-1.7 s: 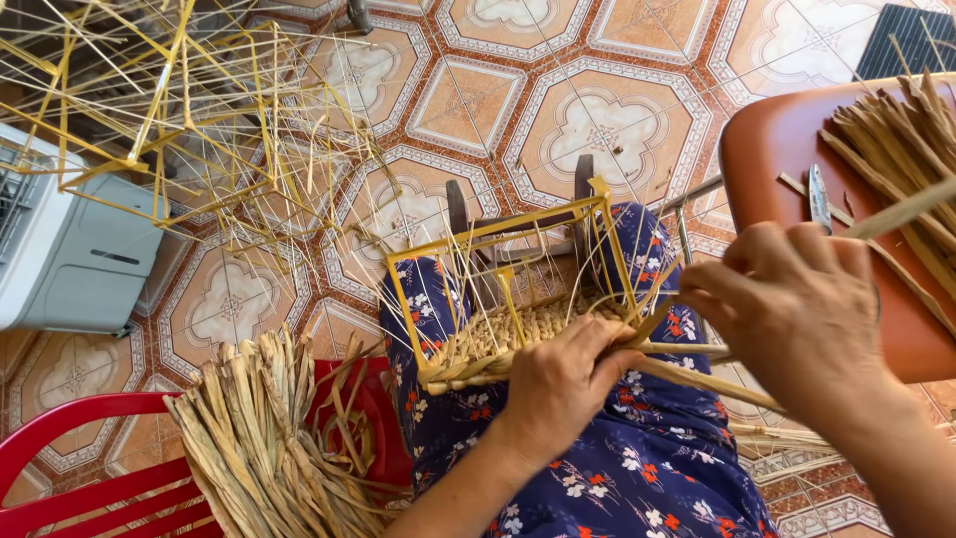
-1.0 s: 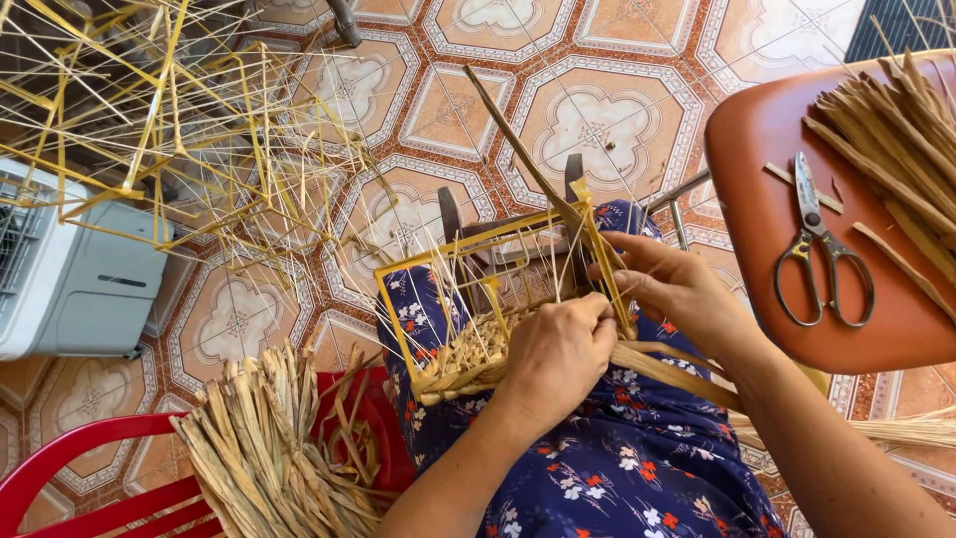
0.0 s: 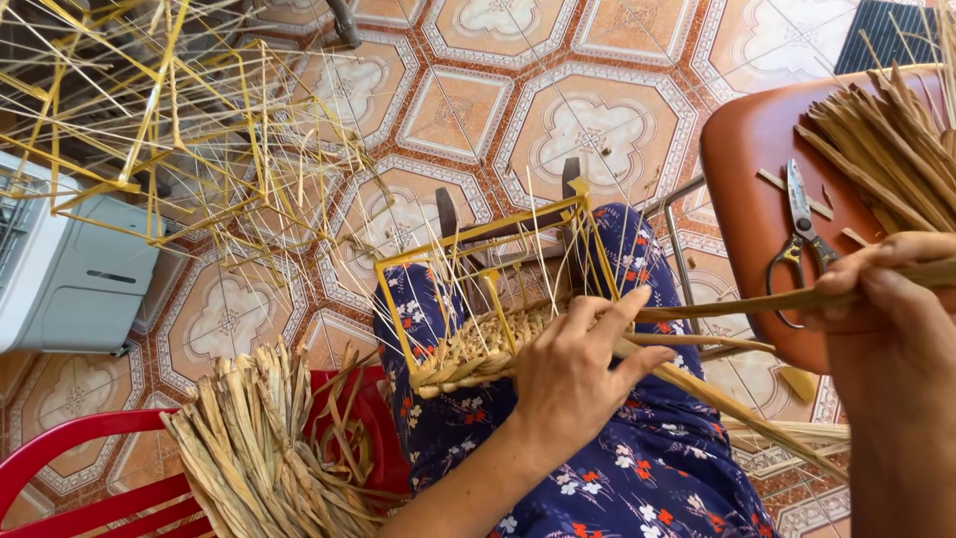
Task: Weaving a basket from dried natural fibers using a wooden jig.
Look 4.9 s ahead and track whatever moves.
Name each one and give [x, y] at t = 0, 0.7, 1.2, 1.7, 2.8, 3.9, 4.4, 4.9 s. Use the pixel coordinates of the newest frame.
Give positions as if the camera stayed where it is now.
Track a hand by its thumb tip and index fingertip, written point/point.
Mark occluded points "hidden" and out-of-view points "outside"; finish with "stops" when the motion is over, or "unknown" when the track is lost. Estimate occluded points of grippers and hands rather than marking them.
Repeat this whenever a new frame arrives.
yellow-framed partly woven basket: [497, 303] [496, 309] [491, 307] [489, 308] [497, 316] [492, 297] [527, 310] [513, 314]
dried fiber weaving strand: [777, 302] [604, 298] [741, 188] [619, 226] [520, 304] [473, 267] [476, 369] [498, 402]
left hand: [672, 357]/[643, 296] [602, 310]/[606, 322] [595, 335]/[595, 305] [587, 292]/[579, 287] [530, 387]/[524, 409] [563, 327]/[551, 273] [444, 377]/[425, 366] [439, 352]/[427, 355]
right hand: [874, 285]/[880, 281] [660, 343]/[647, 317] [623, 311]/[620, 281] [619, 345]/[628, 273] [630, 351]/[611, 306] [599, 320]/[602, 313] [633, 312]/[628, 306] [625, 316]/[619, 304]

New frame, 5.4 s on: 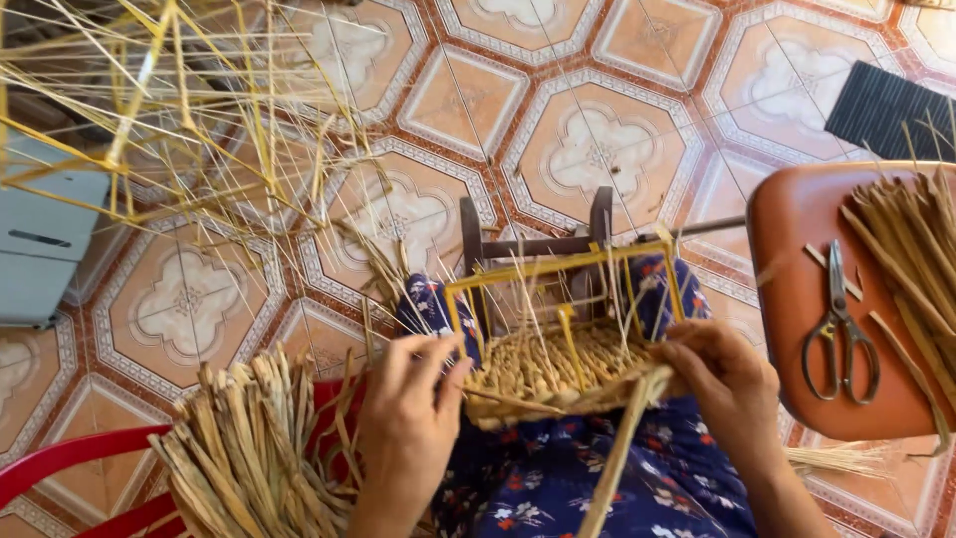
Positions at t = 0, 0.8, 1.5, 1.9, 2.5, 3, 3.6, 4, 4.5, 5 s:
yellow-framed partly woven basket: [560, 344] [575, 311] [574, 326] [572, 329] [569, 317] [569, 321] [571, 324] [580, 323] stops
dried fiber weaving strand: [515, 400] [553, 378] [483, 315] [597, 379] [501, 366] [535, 360] [594, 282] [491, 354] [473, 405] [496, 321]
left hand: [470, 365]/[452, 339] [609, 329]/[617, 340] [691, 403]/[685, 376] [592, 390]/[572, 375] [588, 396]/[578, 371] [608, 347]/[619, 346] [602, 363]/[600, 366] [591, 379]/[578, 332] [581, 417]/[581, 368] [557, 379]/[552, 361]
right hand: [674, 350]/[672, 336] [649, 363]/[646, 341] [642, 361]/[643, 351] [647, 353]/[651, 349] [653, 356]/[642, 326] [635, 366]/[632, 352] [637, 354]/[634, 346] [623, 360]/[610, 343] [638, 341]/[631, 324] [602, 365]/[599, 349]

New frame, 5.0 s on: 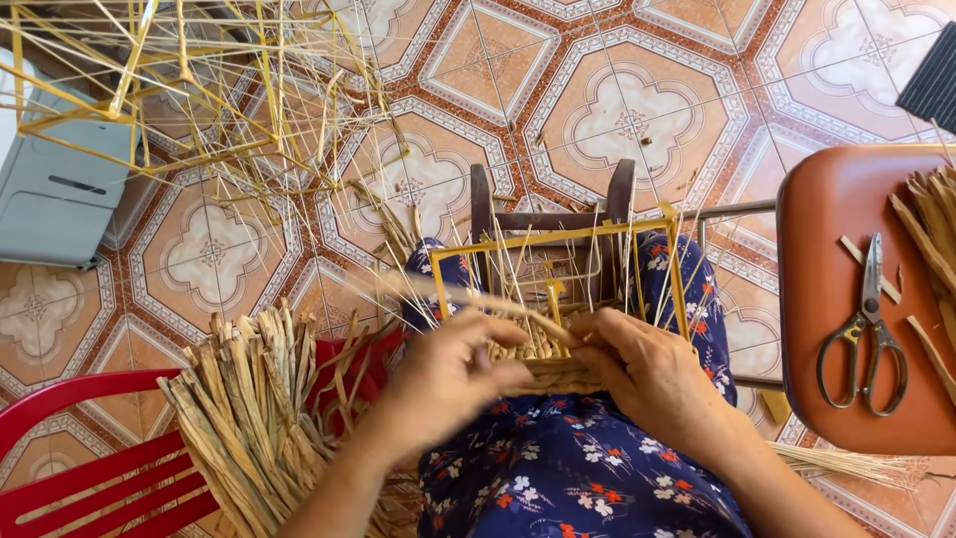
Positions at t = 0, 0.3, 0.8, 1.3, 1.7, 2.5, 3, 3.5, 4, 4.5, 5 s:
yellow-framed partly woven basket: [557, 311] [563, 312] [567, 313] [564, 313] [563, 316] [562, 308] [567, 309] [570, 311] [577, 312] [588, 297] [596, 287]
dried fiber weaving strand: [478, 299] [506, 249] [580, 261] [579, 302] [566, 321] [416, 367] [386, 364] [554, 315] [490, 358] [519, 356] [519, 356]
left hand: [524, 365]/[525, 345] [560, 405]/[553, 403] [552, 326]/[555, 325] [516, 363]/[502, 357] [530, 357]/[530, 356] [307, 372]/[292, 362] [520, 370]/[526, 358] [544, 351]/[542, 356] [524, 379]/[498, 341] [334, 352]/[334, 335] [292, 355]/[284, 363]
right hand: [579, 353]/[578, 336] [584, 344]/[589, 321] [585, 365]/[594, 354] [583, 350]/[584, 324] [685, 324]/[672, 308] [652, 335]/[638, 323] [556, 370]/[546, 330] [565, 350]/[563, 336] [560, 367]/[555, 351] [620, 346]/[608, 293] [656, 328]/[641, 311]

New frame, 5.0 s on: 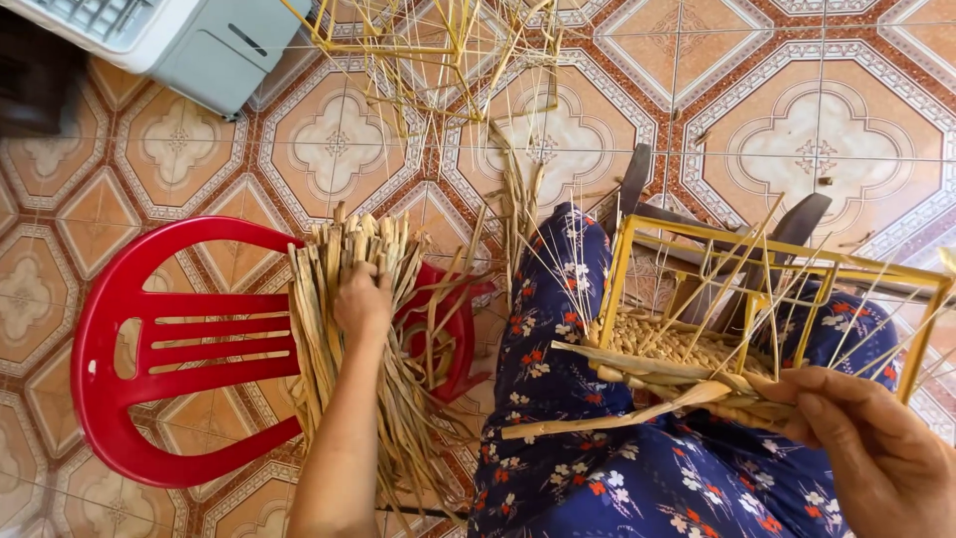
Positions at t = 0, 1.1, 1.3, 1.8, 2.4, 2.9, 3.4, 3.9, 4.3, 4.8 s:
dried fiber strand: hidden [514, 371] [514, 365] [505, 370] [575, 387] [641, 404] [625, 368] [609, 333] [588, 270] [554, 321]
left hand: [389, 275]/[378, 280] [701, 379]/[698, 370] [700, 389]/[701, 367] [665, 407]/[674, 357] [669, 362]/[650, 363] [666, 381]/[666, 348] [618, 389]/[656, 332] [623, 360]/[626, 324] [666, 330]/[673, 341] [599, 355]/[634, 335]
right hand: [816, 403]/[802, 377] [738, 416]/[748, 405] [734, 428]/[744, 411] [712, 349]/[733, 347] [690, 362]/[697, 350] [681, 360]/[681, 343] [694, 358]/[695, 310] [648, 363]/[653, 346] [681, 352]/[684, 337] [654, 339]/[657, 330]

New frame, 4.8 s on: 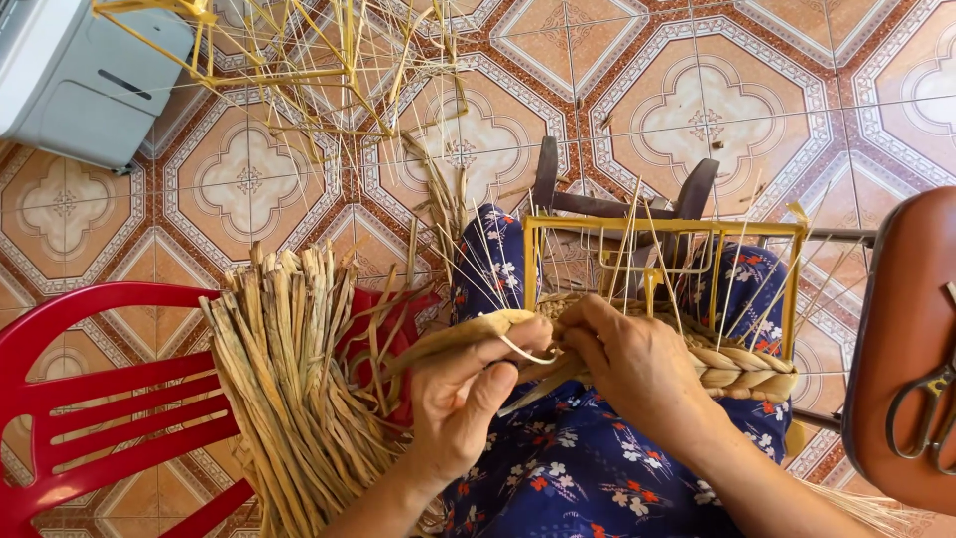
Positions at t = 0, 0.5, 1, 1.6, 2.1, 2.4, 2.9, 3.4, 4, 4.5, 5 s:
yellow-framed partly woven basket: [660, 309] [658, 313] [659, 310] [662, 309] [660, 310] [661, 313] [667, 320] [659, 297] [674, 291] [679, 287] [665, 290]
dried fiber strand: [463, 335] [502, 289] [487, 314] [522, 378] [511, 354] [530, 360] [506, 367] [484, 373] stops
long dried fiber strand: hidden hidden hidden hidden hidden hidden hidden hidden hidden [271, 364] [67, 365]
left hand: [504, 363]/[535, 337] [529, 333]/[517, 305] [565, 373]/[559, 364] [507, 348]/[485, 338] [515, 377]/[503, 359] [524, 391]/[513, 343] [530, 333]/[551, 314] [427, 337]/[427, 326] [300, 316]/[283, 318] [244, 304]/[243, 299] outside
right hand: [570, 332]/[574, 322] [575, 325]/[586, 319] [571, 330]/[572, 326] [568, 329]/[580, 315] [536, 372]/[533, 343] [550, 339]/[560, 315] [544, 336]/[559, 339] [672, 332]/[643, 312] [713, 358]/[693, 341] [707, 359]/[686, 342] [686, 359]/[667, 344]

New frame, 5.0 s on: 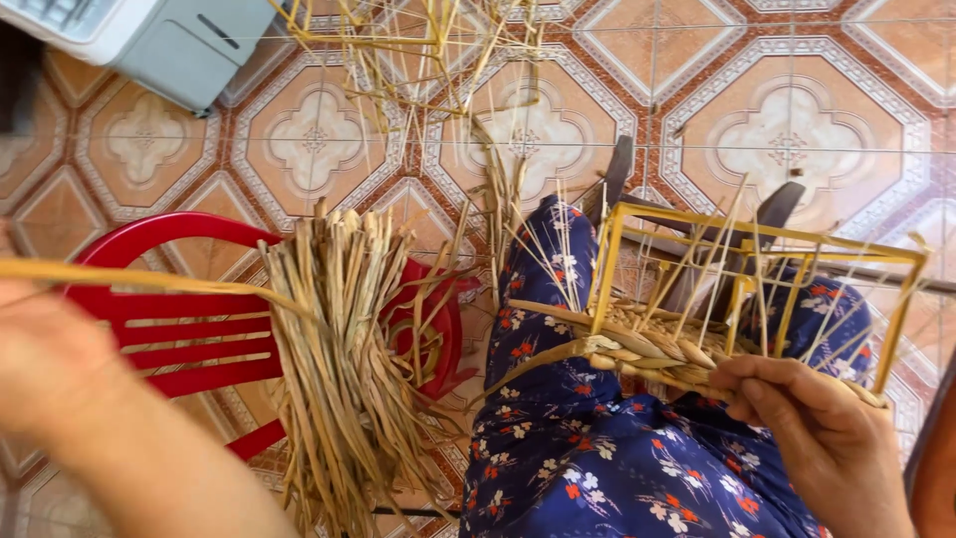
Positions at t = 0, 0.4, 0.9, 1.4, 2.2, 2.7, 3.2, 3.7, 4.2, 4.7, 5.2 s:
yellow-framed partly woven basket: [744, 311] [748, 319] [742, 322] [739, 323] [735, 332] [740, 322] [682, 297] [663, 287] [683, 288] [666, 289] [668, 288]
long dried fiber strand: [164, 281] [362, 359] [431, 379] [439, 320] [412, 329] [513, 342] [727, 463] [677, 438] [680, 432] [671, 448] [682, 465]
left hand: outside/[43, 245] [538, 313]/[553, 296] [585, 323]/[587, 318] [586, 330]/[583, 309] [576, 350]/[574, 333] [585, 321]/[589, 314] [500, 247]/[495, 237] [530, 266]/[518, 246] [547, 251]/[543, 226] [780, 361]/[781, 343] [881, 423]/[902, 340]
right hand: [756, 385]/[736, 367] [626, 336]/[627, 302] [617, 327]/[627, 302] [622, 333]/[624, 307] [616, 338]/[618, 316] [584, 326]/[605, 317] [896, 383]/[916, 374] [821, 365]/[808, 343] [825, 375]/[829, 348] [803, 370]/[801, 354] [794, 364]/[793, 356]

